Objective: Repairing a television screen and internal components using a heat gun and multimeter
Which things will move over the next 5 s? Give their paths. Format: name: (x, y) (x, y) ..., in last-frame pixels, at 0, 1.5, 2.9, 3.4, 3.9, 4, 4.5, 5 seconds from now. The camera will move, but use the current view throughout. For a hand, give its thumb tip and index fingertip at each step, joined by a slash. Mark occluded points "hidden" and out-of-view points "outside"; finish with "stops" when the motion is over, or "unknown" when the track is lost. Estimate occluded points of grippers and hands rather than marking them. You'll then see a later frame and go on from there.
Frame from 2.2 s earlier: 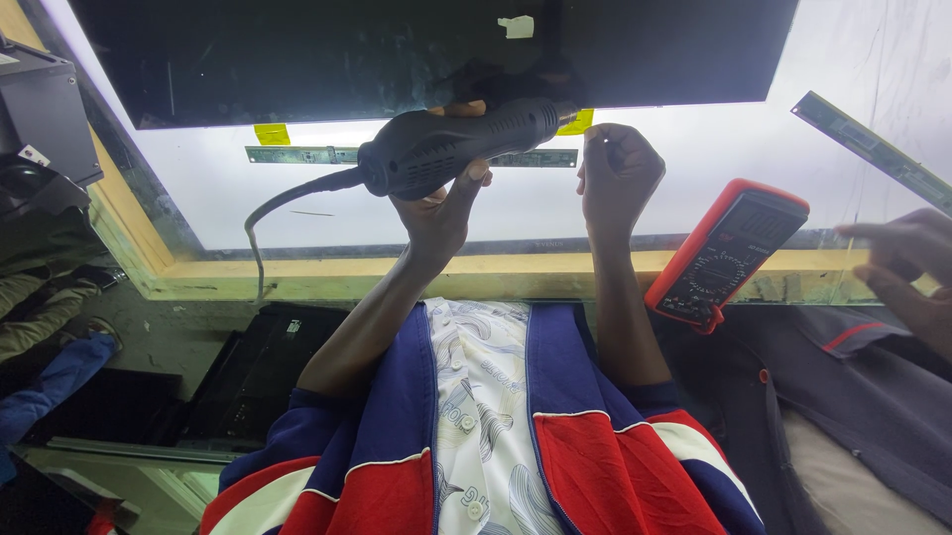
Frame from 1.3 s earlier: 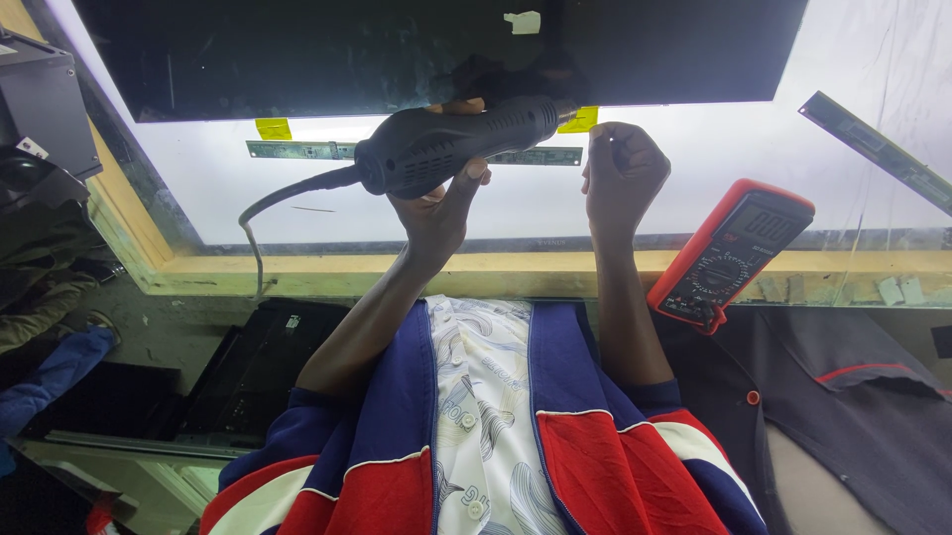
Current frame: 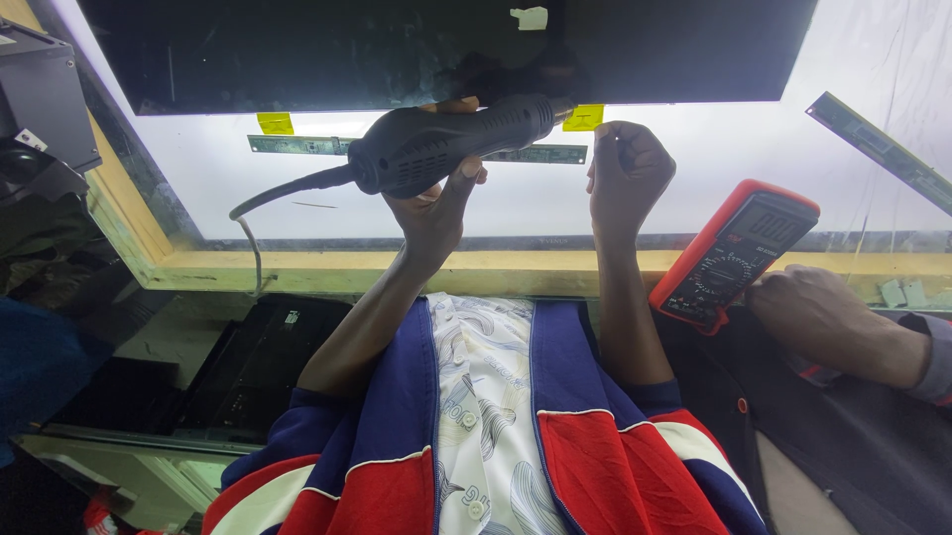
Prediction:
black heat gun: (451, 143) (434, 149) outside outside outside (5, 180) stops
yellow flex chip film: (585, 117) (583, 117) (481, 225) (416, 228) (411, 227) (414, 227) (395, 223) (403, 218)
left hand: (478, 160)/(484, 174) (469, 160)/(475, 171) outside (38, 235)/(49, 218) (61, 191)/(90, 181) (85, 194)/(106, 184) (254, 197)/(250, 189) (248, 163)/(227, 150)
right hand: (605, 127)/(592, 134) (606, 128)/(594, 133) (513, 227)/(506, 247) (448, 212)/(449, 217) (441, 222)/(442, 230) (442, 223)/(444, 228) (425, 219)/(423, 216) (437, 217)/(430, 208)

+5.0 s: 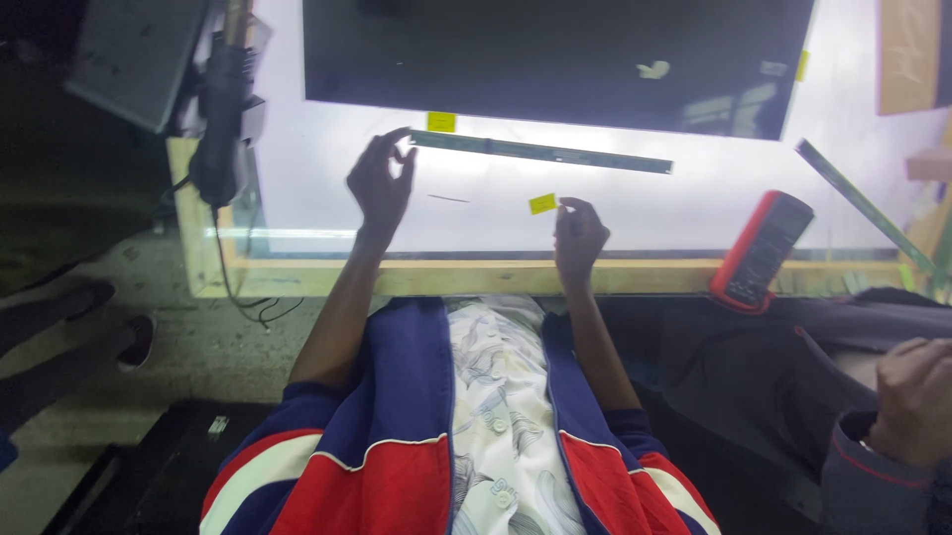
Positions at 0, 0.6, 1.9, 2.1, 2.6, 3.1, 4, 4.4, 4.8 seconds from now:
scrap of masking tape: (653, 70) (653, 70) (668, 63) (605, 121) (492, 247) (476, 260) (400, 238) (398, 228) (393, 233)
left hand: (412, 149)/(408, 131) (389, 137)/(398, 136) (381, 140)/(392, 133) (386, 152)/(397, 144) (488, 250)/(484, 240) (471, 258)/(451, 265) (412, 229)/(411, 237) (401, 224)/(409, 232) (393, 227)/(400, 237)
right hand: (563, 208)/(560, 200) (654, 83)/(670, 56) (674, 63)/(677, 60) (608, 125)/(610, 123) (494, 240)/(486, 239) (481, 253)/(474, 251) (566, 110)/(554, 100) outside outside

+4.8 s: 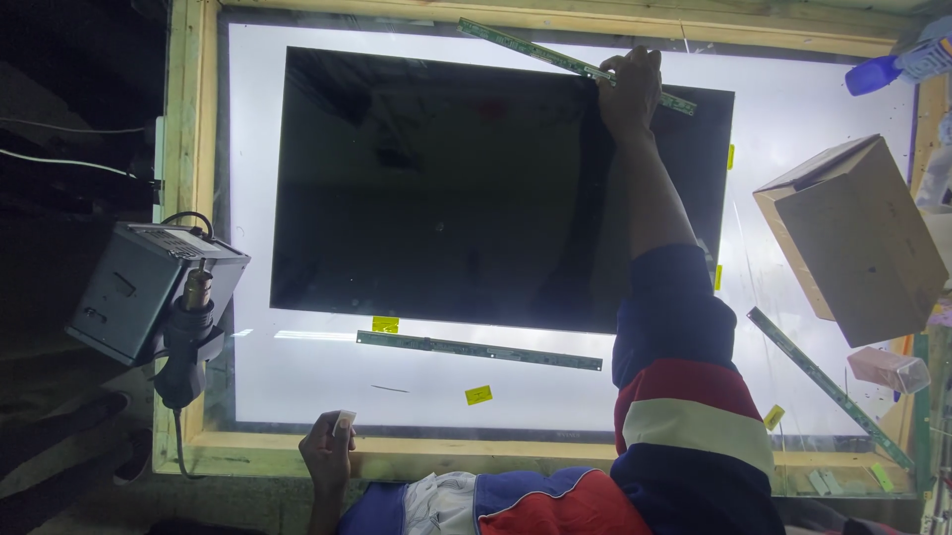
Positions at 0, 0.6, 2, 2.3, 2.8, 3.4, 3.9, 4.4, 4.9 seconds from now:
scrap of masking tape: (344, 422) (347, 425) (391, 434) (424, 402) (479, 364) (445, 411) hidden hidden hidden
long green circuit board strip with black band: (479, 351) (479, 351) (479, 351) (479, 351) (473, 349) (477, 353) (398, 353) (310, 423) (241, 493)
long green circuit board strip: (577, 67) (537, 9) hidden hidden hidden hidden hidden hidden hidden
left hand: (343, 418)/(353, 422) (346, 420)/(357, 424) (380, 450)/(377, 444) (371, 442)/(376, 427) (368, 347)/(360, 336) (363, 354)/(355, 356) (266, 424)/(261, 421) (170, 531)/(167, 532) outside
right hand: (600, 78)/(604, 67) (581, 10)/(571, 13) (408, 424)/(405, 422) (426, 401)/(424, 401) (476, 366)/(475, 349) (437, 408)/(422, 396) (415, 423)/(400, 414) (336, 451)/(333, 454) outside

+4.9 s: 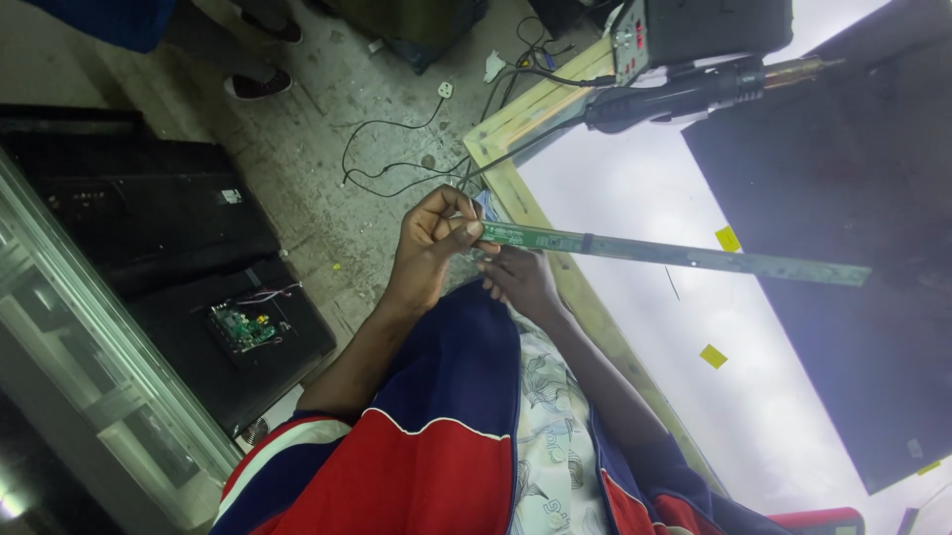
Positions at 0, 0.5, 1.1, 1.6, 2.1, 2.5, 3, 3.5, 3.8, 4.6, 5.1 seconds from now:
scrap of masking tape: hidden hidden hidden hidden hidden hidden (614, 282) (625, 273) (639, 287) (680, 334) (718, 394)
long green circuit board strip with black band: (669, 254) (662, 270) (673, 283) (642, 342) (650, 346) (667, 353) (678, 374) (731, 379) (758, 386) (773, 447) (854, 514)
left hand: (481, 222)/(472, 219) (480, 233)/(470, 226) (467, 218)/(454, 211) (579, 298)/(570, 286) (594, 288)/(588, 280) (610, 268)/(613, 268) (625, 260)/(617, 261) (640, 243)/(631, 249) (657, 278)/(652, 266) (687, 302)/(682, 315) (733, 362)/(722, 371)
right hand: (476, 264)/(484, 279) (456, 266)/(450, 257) (594, 291)/(594, 249) (608, 331)/(615, 310) (615, 326)/(623, 309) (607, 300)/(624, 287) (607, 290)/(618, 286) (632, 311)/(632, 315) (655, 305)/(656, 308) (693, 342)/(694, 349) (735, 402)/(736, 409)

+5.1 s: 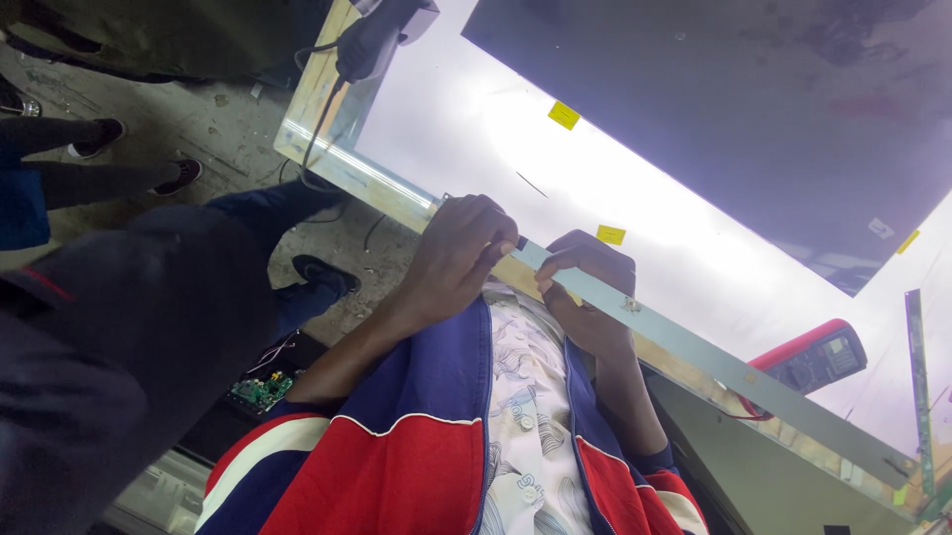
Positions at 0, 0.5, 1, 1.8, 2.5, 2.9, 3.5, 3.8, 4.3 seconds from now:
yellow flex chip film: (610, 235) (610, 235) (610, 235) (610, 235) (610, 235) (610, 235) (610, 235) (609, 237) (675, 394)
scrap of masking tape: (515, 273) (589, 318) (616, 347) (568, 388) hidden hidden hidden hidden hidden
long green circuit board strip with black band: (669, 333) (887, 459) outside outside outside (616, 391) (636, 347) stops
left hand: (502, 237)/(509, 249) (582, 294)/(579, 291) (620, 319)/(614, 321) (561, 371)/(561, 382) (433, 314)/(429, 334) (424, 299)/(421, 322) (471, 305)/(481, 304) (489, 329)/(497, 320) (510, 359)/(529, 350)
right hand: (543, 273)/(542, 279) (613, 316)/(609, 319) (654, 359)/(651, 372) (607, 395)/(586, 379) (704, 407)/(696, 390) (619, 361)/(629, 352) (608, 242)/(625, 227) (611, 241)/(620, 239) (680, 414)/(696, 377)

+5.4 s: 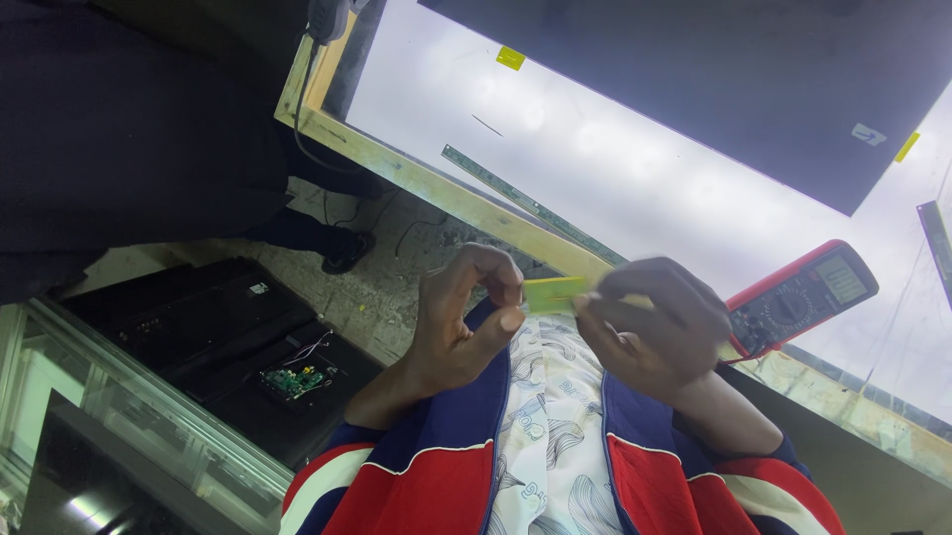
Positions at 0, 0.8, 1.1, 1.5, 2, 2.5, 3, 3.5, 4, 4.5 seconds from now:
yellow flex chip film: (555, 294) (564, 347) (563, 347) (563, 340) (564, 323) (559, 306) (559, 281) (534, 277) (523, 287) (530, 292)
left hand: (521, 308)/(523, 293) (536, 358)/(542, 350) (533, 358)/(540, 352) (536, 345)/(540, 351) (541, 358)/(544, 288) (544, 304)/(548, 307) (534, 291)/(534, 299) (514, 284)/(515, 283) (516, 284)/(516, 284) (519, 291)/(518, 293)
right hand: (579, 309)/(582, 304) (586, 355)/(598, 363) (585, 356)/(596, 364) (598, 345)/(596, 369) (590, 339)/(595, 349) (557, 306)/(570, 303) (578, 263)/(571, 262) (537, 267)/(539, 283) (535, 277)/(528, 279) (533, 293)/(533, 293)

